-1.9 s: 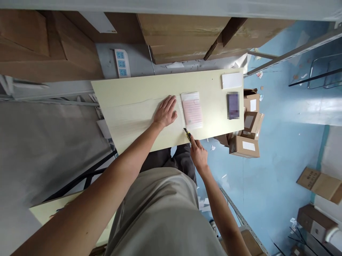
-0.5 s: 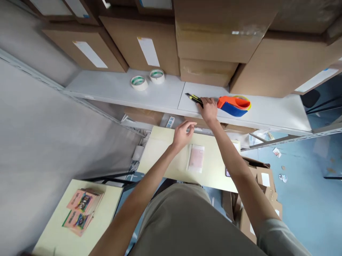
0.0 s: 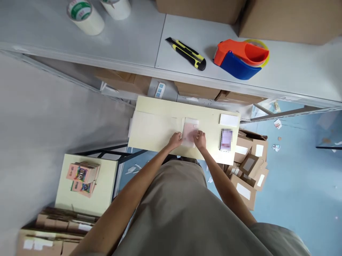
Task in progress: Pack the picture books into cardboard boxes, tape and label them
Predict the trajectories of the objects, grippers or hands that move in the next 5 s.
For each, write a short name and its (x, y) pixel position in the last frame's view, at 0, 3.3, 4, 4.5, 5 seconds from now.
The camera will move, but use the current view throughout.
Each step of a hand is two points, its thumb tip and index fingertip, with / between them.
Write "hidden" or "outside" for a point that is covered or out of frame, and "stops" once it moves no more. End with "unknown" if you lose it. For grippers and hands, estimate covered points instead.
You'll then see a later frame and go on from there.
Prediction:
pink picture book in bubble wrap: (190, 132) (144, 112) (146, 113) stops
left hand: (183, 139)/(183, 136) (134, 115)/(137, 108) (68, 210)/(87, 207) outside/(84, 247) outside
right hand: (194, 133)/(196, 130) (120, 124)/(133, 119) (95, 195)/(108, 185) (80, 253)/(95, 236) outside

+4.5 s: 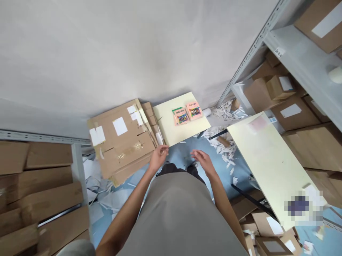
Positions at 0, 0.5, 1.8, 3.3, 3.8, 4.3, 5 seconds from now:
small cardboard box with white labels: (126, 144) (124, 144) (202, 149) (292, 161) (298, 164) (306, 163) (318, 161)
left hand: (169, 149)/(169, 147) (129, 162)/(133, 149) (180, 126)/(180, 119) (283, 134)/(281, 136) (311, 138)/(297, 139) (322, 137)/(305, 139) (319, 155)/(315, 148)
right hand: (195, 152)/(192, 151) (141, 159)/(145, 160) (228, 178)/(223, 173) unknown

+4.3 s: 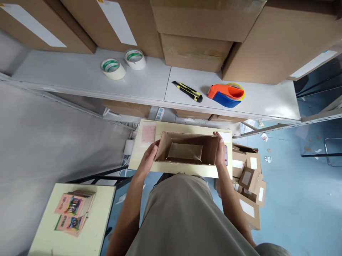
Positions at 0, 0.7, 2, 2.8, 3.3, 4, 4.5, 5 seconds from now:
orange and blue tape dispenser: (226, 95) (226, 95) (226, 95) (224, 94) (215, 125) (181, 155) (166, 167) (166, 168)
left hand: (155, 145)/(163, 140) (169, 160)/(168, 149) (169, 141)/(167, 139) (205, 120)/(211, 116) (195, 143)/(196, 139) (139, 148)/(158, 152) (134, 158)/(148, 158) (127, 155)/(142, 157)

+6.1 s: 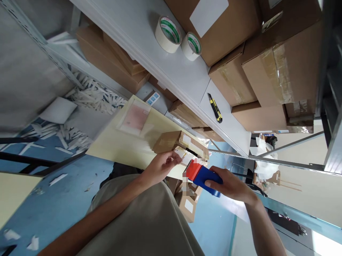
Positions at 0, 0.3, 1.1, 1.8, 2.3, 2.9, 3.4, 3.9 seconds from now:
small cardboard box with white labels: (183, 148) (183, 148) (181, 151) (185, 152) (186, 153) (189, 154) (186, 154) (184, 153)
orange and blue tape dispenser: (203, 177) (221, 169) (204, 154) (208, 161) (201, 159) (204, 161) (217, 171) (216, 171)
left hand: (179, 155)/(176, 160) (169, 138)/(165, 143) (172, 141)/(168, 134) (175, 152)/(179, 143) (175, 152)/(178, 143) (178, 142)/(174, 141) stops
right hand: (204, 181)/(210, 181) (220, 171)/(223, 174) (203, 153)/(208, 158) (205, 159)/(213, 165) (198, 159)/(205, 162) (205, 161)/(208, 164) (217, 170)/(221, 173) (218, 171)/(218, 173)

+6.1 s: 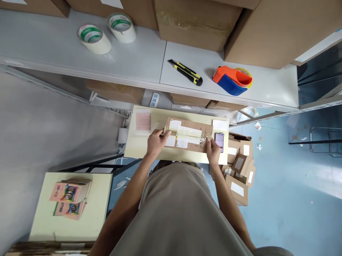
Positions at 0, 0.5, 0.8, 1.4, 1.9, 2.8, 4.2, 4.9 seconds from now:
pink picture book in bubble wrap: (143, 121) (143, 121) (143, 121) (143, 121) (143, 121) (143, 121) (142, 121) (136, 127)
small cardboard box with white labels: (188, 135) (195, 138) (179, 129) (179, 134) (184, 126) (181, 129) stops
left hand: (170, 130)/(168, 133) (168, 137)/(170, 135) (157, 147)/(159, 143) (160, 134)/(160, 126) (160, 138)/(160, 129) (172, 145)/(176, 144) (138, 132)/(138, 128) (127, 127)/(132, 125)
right hand: (209, 137)/(205, 143) (224, 143)/(219, 148) (201, 149)/(198, 150) (199, 135)/(199, 135) (200, 139)/(201, 142) (197, 120)/(195, 113) unknown

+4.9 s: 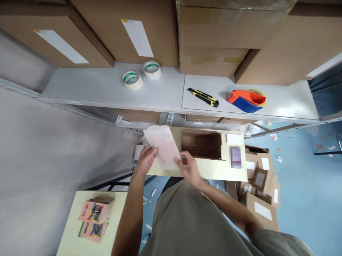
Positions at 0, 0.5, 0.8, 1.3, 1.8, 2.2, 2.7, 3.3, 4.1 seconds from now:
pink picture book in bubble wrap: (163, 147) (206, 143) (204, 144) (201, 148) hidden hidden hidden hidden hidden
left hand: (157, 147)/(159, 144) (206, 153)/(201, 152) (203, 156)/(199, 157) (181, 151)/(176, 145) (192, 156)/(189, 146) (188, 148)/(183, 137) (186, 142)/(181, 131) (183, 143)/(183, 140) (180, 146)/(182, 144)
right hand: (175, 158)/(175, 157) (218, 140)/(212, 135) (215, 138)/(209, 133) (226, 151)/(225, 145) (211, 155)/(214, 149) (212, 151)/(215, 144) (216, 142)/(226, 132) (218, 142)/(217, 141) (219, 145)/(218, 144)

